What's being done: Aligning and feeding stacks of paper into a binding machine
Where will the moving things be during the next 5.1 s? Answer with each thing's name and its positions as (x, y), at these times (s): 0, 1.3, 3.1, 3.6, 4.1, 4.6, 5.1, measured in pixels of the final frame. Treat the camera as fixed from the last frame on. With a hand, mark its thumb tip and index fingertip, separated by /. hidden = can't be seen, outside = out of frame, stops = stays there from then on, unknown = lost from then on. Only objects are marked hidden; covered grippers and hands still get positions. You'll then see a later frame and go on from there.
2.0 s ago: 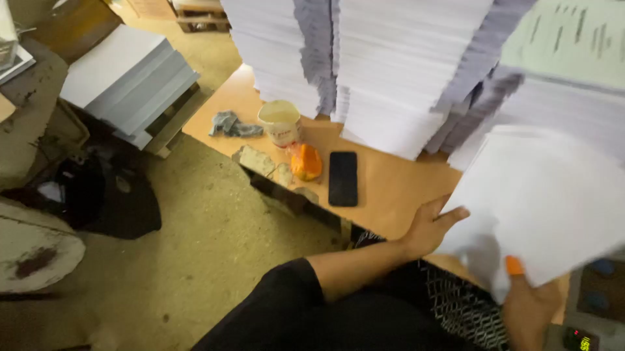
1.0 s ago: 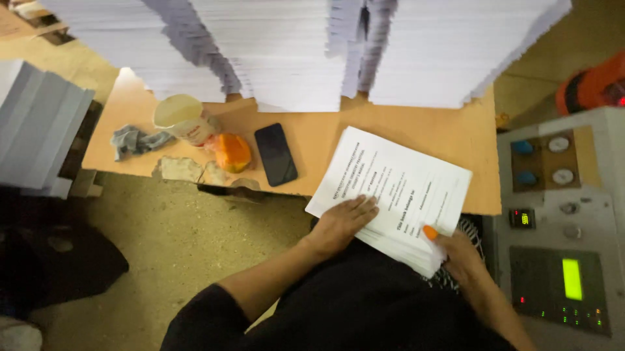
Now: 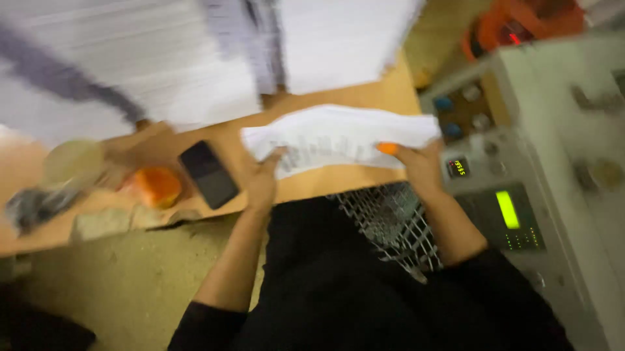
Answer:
thin stack of printed pages: (339, 139) (333, 141) (305, 161) (302, 162) (332, 146) (334, 143) (337, 145)
left hand: (283, 152)/(264, 138) (288, 171)/(279, 155) (290, 186)/(283, 171) (287, 180)/(279, 167) (287, 174)/(269, 162) (293, 168)/(285, 159) (295, 169)/(288, 158)
right hand: (375, 149)/(394, 119) (381, 162)/(391, 143) unknown

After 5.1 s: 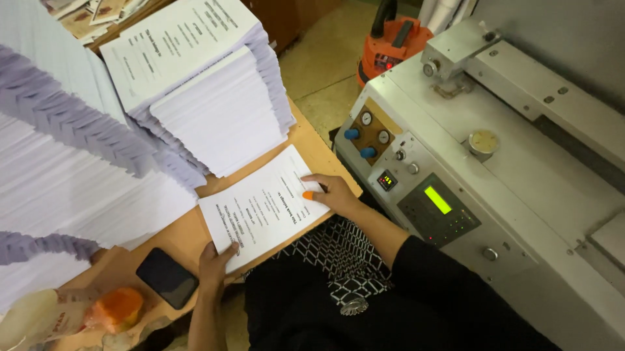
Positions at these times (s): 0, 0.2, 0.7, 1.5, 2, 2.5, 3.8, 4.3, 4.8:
thin stack of printed pages: (265, 208) (264, 206) (255, 205) (242, 207) (263, 203) (272, 202) (248, 214) (232, 221) (245, 216)
left hand: (236, 244)/(230, 237) (237, 241)/(227, 241) (238, 242)/(227, 244) (235, 243)/(226, 242) (235, 242)/(226, 243) (241, 241)/(230, 241) (230, 234)/(218, 231) (213, 236)/(192, 228) (227, 237)/(210, 225)
right hand: (306, 195)/(302, 180) (307, 196)/(303, 179) (302, 198)/(298, 181) (301, 197)/(294, 179) (307, 195)/(302, 179) (312, 195)/(307, 180) (301, 196)/(305, 184) (295, 195)/(293, 167) (293, 197)/(298, 179)

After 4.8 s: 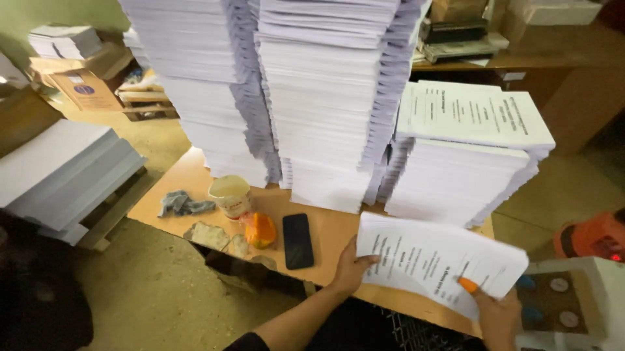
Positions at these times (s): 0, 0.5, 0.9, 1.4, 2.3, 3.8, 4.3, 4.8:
thick bundle of printed booklets: (337, 15) (337, 15) (337, 15) (337, 15) (337, 15) outside outside hidden
left hand: (379, 255)/(372, 235) (398, 272)/(385, 252) (340, 248)/(332, 228) (322, 226)/(316, 206) (352, 25)/outside outside outside unknown
right hand: (464, 279)/(477, 270) (473, 284)/(494, 274) (466, 280)/(504, 285) (469, 260)/(500, 259) (421, 57)/(407, 23) (402, 63)/(394, 24) (437, 38)/(433, 11) (447, 15)/(436, 8)

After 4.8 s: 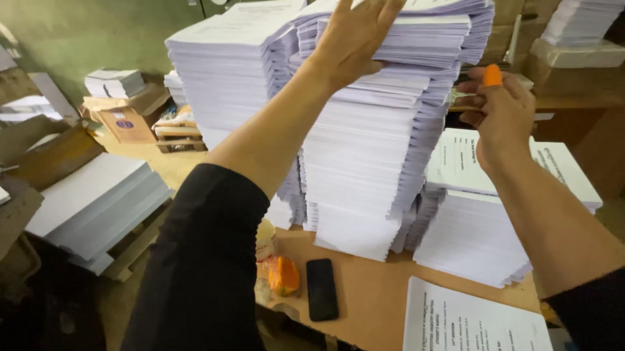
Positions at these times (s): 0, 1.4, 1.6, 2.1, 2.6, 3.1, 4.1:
thick bundle of printed booklets: hidden (433, 29) (428, 27) (420, 27) (435, 19) outside outside
right hand: (484, 82)/(472, 76) (479, 63)/(486, 62) (476, 63)/(483, 72) outside/(502, 12) outside/(498, 6) outside outside

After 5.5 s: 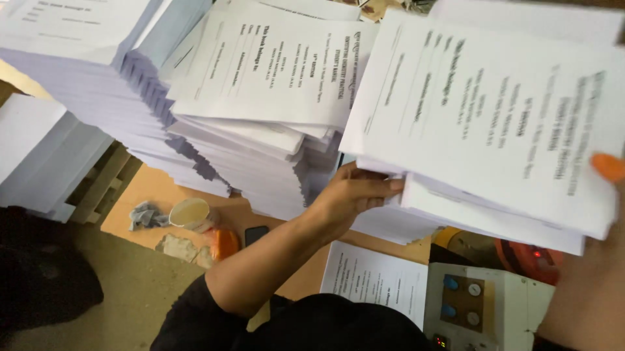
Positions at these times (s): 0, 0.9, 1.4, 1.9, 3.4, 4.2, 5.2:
thick bundle of printed booklets: (488, 122) (425, 162) (415, 165) (426, 165) (436, 157) stops
left hand: (398, 187)/(401, 176) (364, 205)/(357, 197) (280, 295)/(281, 287) unknown
right hand: (617, 163)/(612, 156) (477, 178)/(480, 168) (437, 113)/(445, 109) (443, 117)/(450, 117) (359, 156)/(349, 150) (356, 153)/(351, 137) (354, 166)/(347, 147)

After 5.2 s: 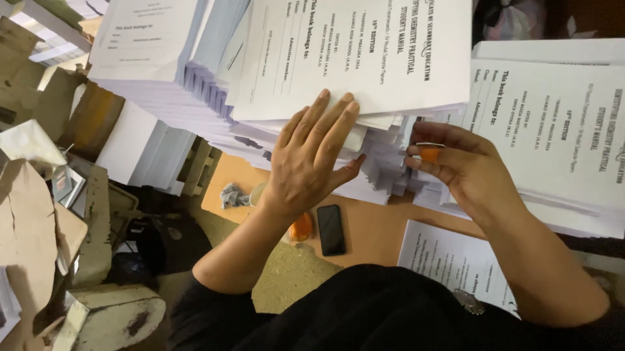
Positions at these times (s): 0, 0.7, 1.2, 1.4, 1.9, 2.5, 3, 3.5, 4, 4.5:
left hand: (366, 150)/(353, 109) (422, 115)/(443, 100) (413, 120)/(426, 108) (407, 120)/(420, 103) (388, 122)/(414, 96) (368, 135)/(376, 104) (344, 174)/(339, 126) (358, 161)/(344, 124) (356, 166)/(341, 125) (360, 167)/(334, 129)
right hand: (423, 153)/(414, 130) (431, 158)/(423, 122) (434, 163)/(423, 128) (439, 166)/(426, 136) (442, 162)/(421, 129) (435, 157)/(423, 121) (428, 115)/(408, 125) (407, 128)/(384, 122) (404, 131)/(381, 127) (421, 152)/(415, 136)

